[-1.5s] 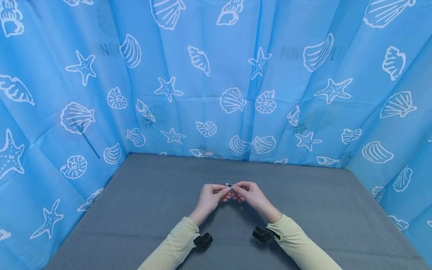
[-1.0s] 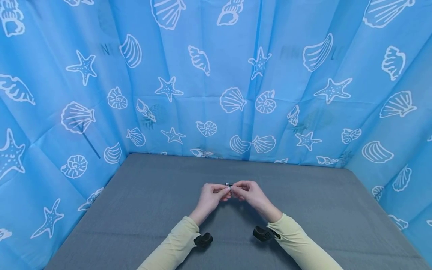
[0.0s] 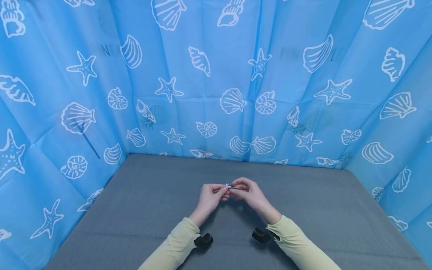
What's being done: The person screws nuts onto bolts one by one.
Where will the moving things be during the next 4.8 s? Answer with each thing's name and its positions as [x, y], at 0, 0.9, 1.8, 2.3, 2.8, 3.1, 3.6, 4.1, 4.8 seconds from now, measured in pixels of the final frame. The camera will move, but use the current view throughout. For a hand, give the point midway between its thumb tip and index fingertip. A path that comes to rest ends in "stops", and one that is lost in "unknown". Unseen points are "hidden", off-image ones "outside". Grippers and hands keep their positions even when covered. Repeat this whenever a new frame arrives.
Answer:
right hand: [235, 188] [236, 187] [235, 188] [236, 189] [236, 188] [235, 189] [235, 189] [236, 190] [240, 196]

